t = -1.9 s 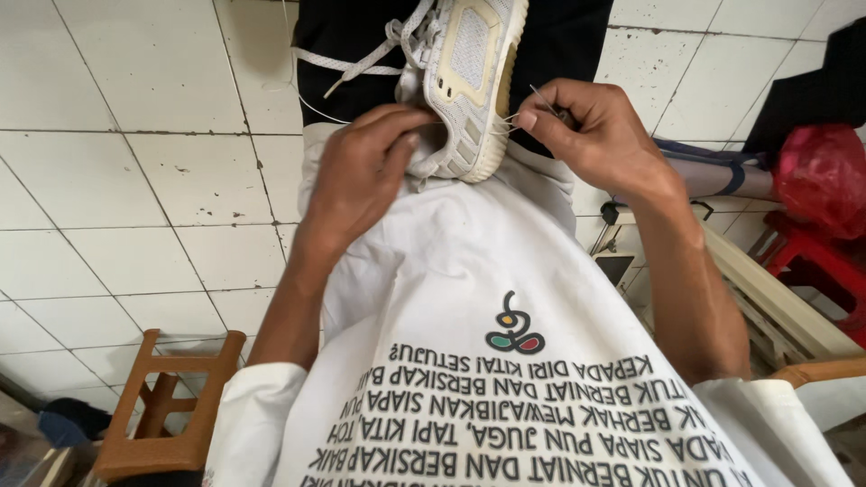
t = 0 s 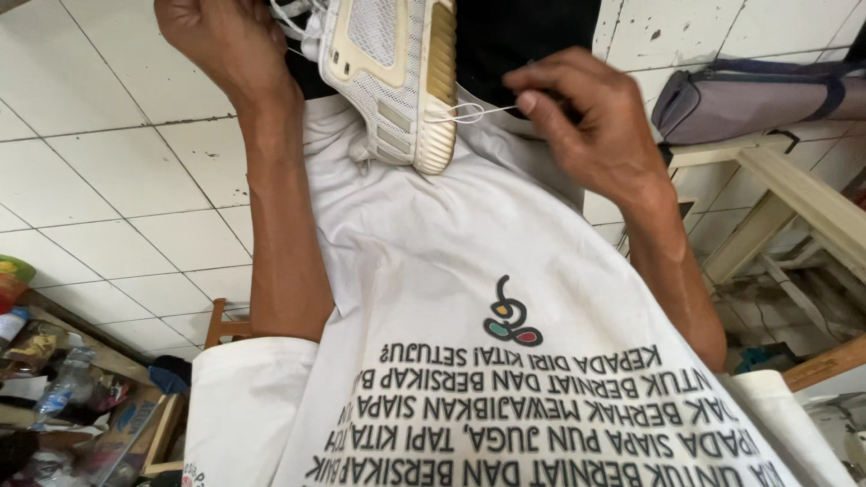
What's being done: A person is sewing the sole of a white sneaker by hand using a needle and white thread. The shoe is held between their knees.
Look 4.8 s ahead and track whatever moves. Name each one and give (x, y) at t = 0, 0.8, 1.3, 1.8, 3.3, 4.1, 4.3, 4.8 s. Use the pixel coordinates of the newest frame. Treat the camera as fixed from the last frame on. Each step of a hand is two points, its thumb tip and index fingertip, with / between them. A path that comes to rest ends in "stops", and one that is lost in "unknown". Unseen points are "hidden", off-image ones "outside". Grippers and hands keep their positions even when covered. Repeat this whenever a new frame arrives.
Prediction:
white sneaker with cream side panel: (390, 65) (411, 61) (406, 81) (317, 19) outside (408, 18) (405, 33) outside
stitching awl needle: (528, 103) (516, 47) (505, 67) outside outside (472, 5) (472, 14) (661, 45)
white sewing thread: (471, 112) (469, 32) (461, 53) outside outside (452, 25) (451, 33) (511, 32)
right hand: (523, 94)/(509, 78) (470, 25)/(479, 29) (461, 41)/(473, 47) outside outside (448, 8)/outside (449, 8)/outside (638, 66)/(666, 26)

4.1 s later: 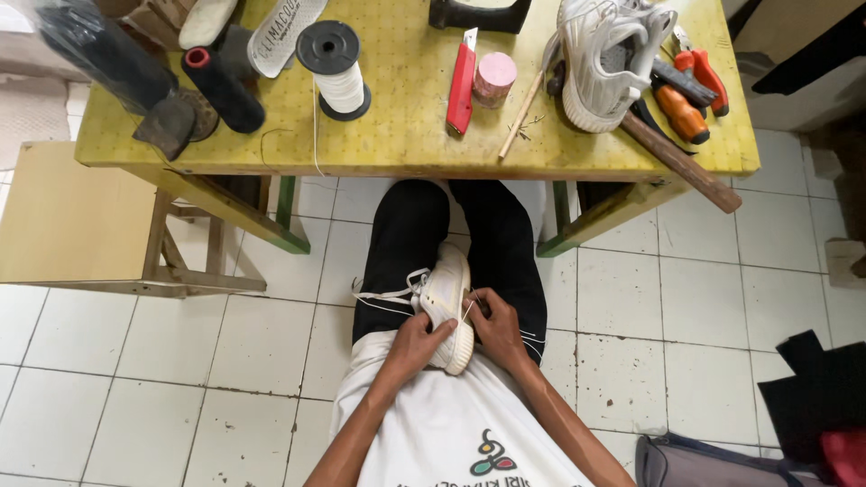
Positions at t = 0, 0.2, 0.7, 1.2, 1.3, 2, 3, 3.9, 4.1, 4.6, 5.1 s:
white sneaker with cream side panel: (447, 306) (445, 312) (447, 279) (453, 314) (455, 323) (453, 327) (461, 324) (460, 310) (463, 297) (473, 300) (436, 123)
stitching awl needle: (478, 306) (478, 311) (597, 356) (495, 335) (485, 333) (485, 343) (487, 338) (487, 335) (489, 336) (497, 361) (477, 164)
white sewing thread: (467, 310) (467, 315) (502, 330) (467, 303) (459, 305) (396, 292) stops
left hand: (459, 321)/(447, 334) (457, 321)/(444, 337) (453, 315)/(432, 334) (460, 341)/(459, 335) (461, 348)/(456, 341) (458, 351)/(456, 341) (458, 353)/(438, 350) (460, 339)/(450, 320) (446, 334)/(440, 284) (463, 360)/(441, 351) (446, 197)/(411, 195)
right hand: (466, 305)/(467, 301) (467, 307)/(467, 302) (587, 366)/(597, 346) (489, 339)/(483, 322) (482, 337)/(477, 327) (481, 347)/(475, 337) (488, 335)/(483, 332) (484, 332)/(487, 332) (480, 335)/(488, 332) (485, 361)/(493, 351) (478, 177)/(487, 168)

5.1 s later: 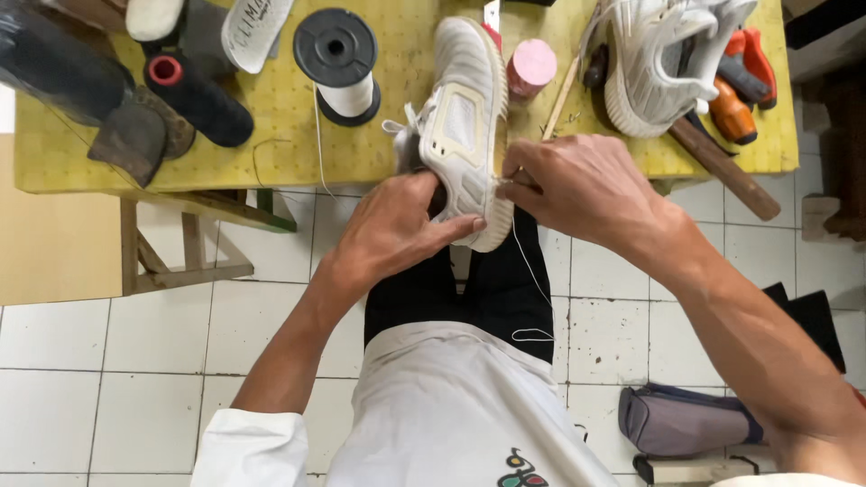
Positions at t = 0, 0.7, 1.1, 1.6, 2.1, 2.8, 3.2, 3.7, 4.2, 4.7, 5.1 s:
white sneaker with cream side panel: (464, 133) (453, 144) (464, 145) (469, 164) (480, 172) (476, 169) (449, 163) (450, 165) (457, 153) (449, 157) (447, 160)
stitching awl needle: (511, 180) (512, 191) (515, 191) (504, 194) (519, 198) (541, 204) (520, 192) (517, 201) (531, 192) (518, 211) (510, 207)
white sewing thread: (533, 271) (403, 203) (529, 249) (525, 260) (527, 257) (529, 221) (501, 210) (348, 272) (518, 246) stops
left hand: (483, 228)/(435, 218) (373, 204)/(380, 209) (433, 192)/(438, 194) (454, 205)/(448, 218) (457, 213)/(447, 220) (456, 219)/(438, 218) (436, 182)/(435, 179) (284, 270)/(277, 254) (476, 215)/(460, 202) (466, 215)/(460, 205) (465, 217)/(461, 207)
right hand: (513, 195)/(523, 183) (501, 201)/(510, 186) (504, 197)/(521, 184) (521, 184)/(534, 194) (513, 201)/(529, 186) (514, 219)/(560, 208) (483, 235)/(494, 146) (481, 230)/(492, 144) (513, 216)/(512, 157) (520, 224)/(495, 192) (521, 219)/(493, 194)

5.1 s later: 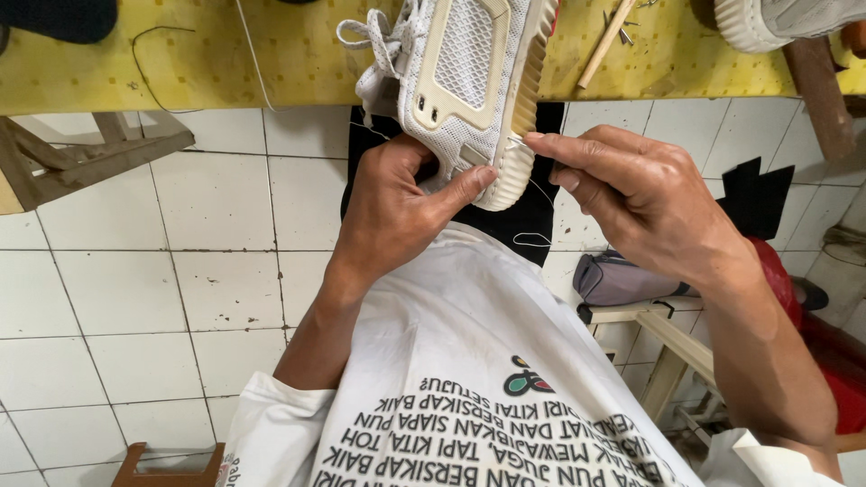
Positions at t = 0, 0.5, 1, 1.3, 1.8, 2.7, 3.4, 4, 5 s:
white sneaker with cream side panel: (471, 78) (489, 84) (504, 88) (509, 83) (485, 76) (492, 69) (488, 69) (502, 48) (493, 33)
stitching awl needle: (552, 160) (562, 148) (552, 142) (575, 139) (564, 129) (570, 123) (568, 130) (563, 125) (565, 123)
white sewing thread: (539, 192) (539, 192) (539, 192) (539, 192) (443, 161) (384, 133) (394, 178) (406, 136) (560, 201)
left hand: (491, 174)/(484, 152) (510, 173)/(490, 158) (529, 174)/(499, 176) (536, 175)/(482, 177) (427, 171)/(427, 169) (326, 141)/(328, 150) (350, 199)/(360, 191) (341, 128)/(360, 133) (462, 132)/(473, 124)
right hand: (563, 177)/(532, 138) (573, 172)/(553, 140) (568, 132)/(581, 152) (571, 126)/(571, 136) (546, 131)/(557, 131) (548, 132)/(568, 117) (555, 133)/(564, 128) (554, 140)/(564, 133) (555, 130)/(563, 121)

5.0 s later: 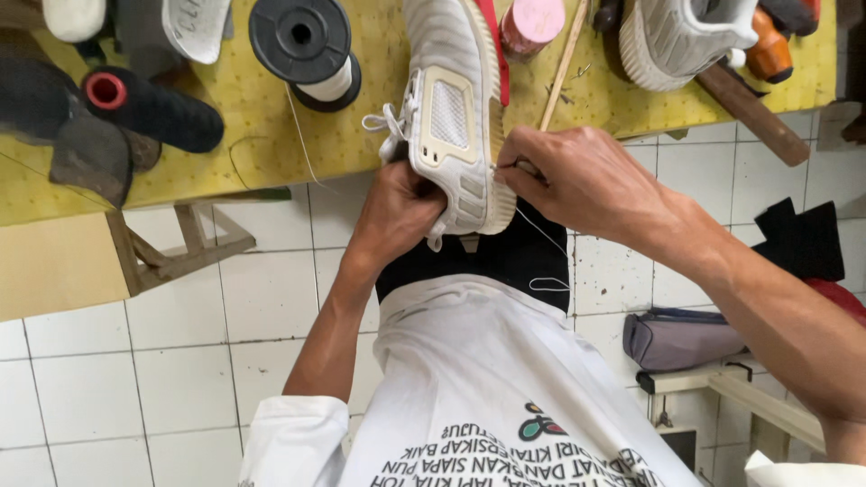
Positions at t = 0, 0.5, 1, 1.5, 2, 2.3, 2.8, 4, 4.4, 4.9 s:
white sneaker with cream side panel: (455, 115) (475, 164) (481, 170) (468, 144) (457, 149) (460, 154) (458, 133) (449, 139) stops
stitching awl needle: (517, 166) (519, 170) (537, 166) (555, 163) (528, 171) (528, 171) (555, 150) (527, 195) (531, 184) (721, 206)
white sewing thread: (539, 233) (528, 239) (520, 170) (522, 163) (509, 174) (507, 175) (520, 163) (512, 177) (510, 177) (602, 195)
left hand: (448, 188)/(456, 182) (461, 193)/(450, 198) (469, 197)/(455, 202) (434, 207)/(429, 216) (468, 217)/(448, 203) (503, 200)/(462, 210) (501, 197)/(474, 182) (496, 204)/(443, 201) (496, 203)/(448, 190) (496, 205)/(449, 199)
right hand: (510, 173)/(515, 166) (521, 167)/(545, 166) unknown

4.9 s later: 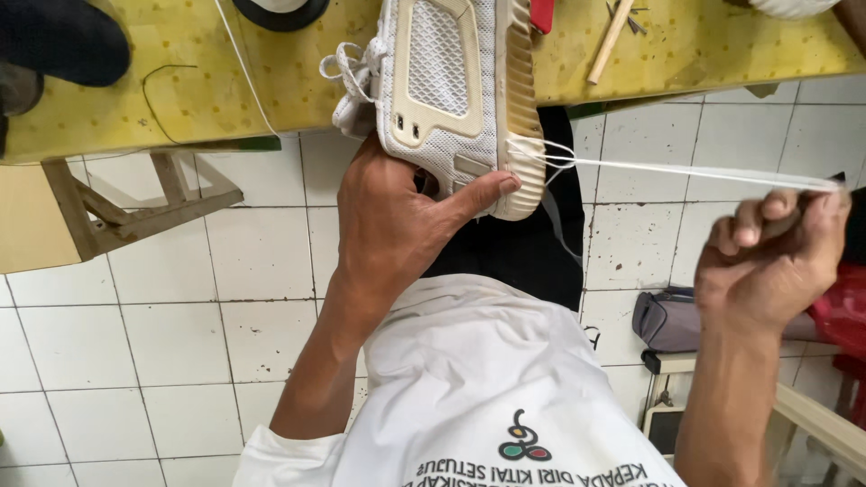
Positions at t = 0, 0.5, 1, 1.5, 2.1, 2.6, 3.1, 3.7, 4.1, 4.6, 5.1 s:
white sneaker with cream side panel: (453, 84) (450, 85) (452, 74) (456, 64) (434, 71) (408, 92) (437, 71) (457, 52) (467, 61) stops
stitching awl needle: (819, 192) (627, 231) (599, 215) (553, 25) (509, 61) (468, 79) (515, 40) (710, 113) (776, 184) (748, 130) (568, 135)
white sewing thread: (649, 168) (545, 144) (567, 181) (533, 120) (481, 106) (463, 125) (488, 89) (609, 97) (676, 178) (643, 110) (533, 129)
left hand: (513, 180)/(449, 168) (510, 174)/(430, 184) (512, 174)/(440, 156) (511, 173)/(425, 179) (395, 195)/(387, 209) (425, 173)/(409, 182) (367, 217)/(347, 206) (501, 156)/(498, 118) (509, 160)/(509, 135) (502, 161)/(504, 135) (505, 158)/(506, 121)
right hand: (819, 198)/(801, 211) (613, 230)/(611, 230) (604, 190)/(557, 186) (488, 40)/(529, 24) (450, 46)/(479, 45) (411, 68)/(458, 67) (444, 53)/(483, 33) (637, 110)/(668, 95) (762, 211)/(764, 179) (722, 159)/(722, 101) (573, 158)/(539, 114)

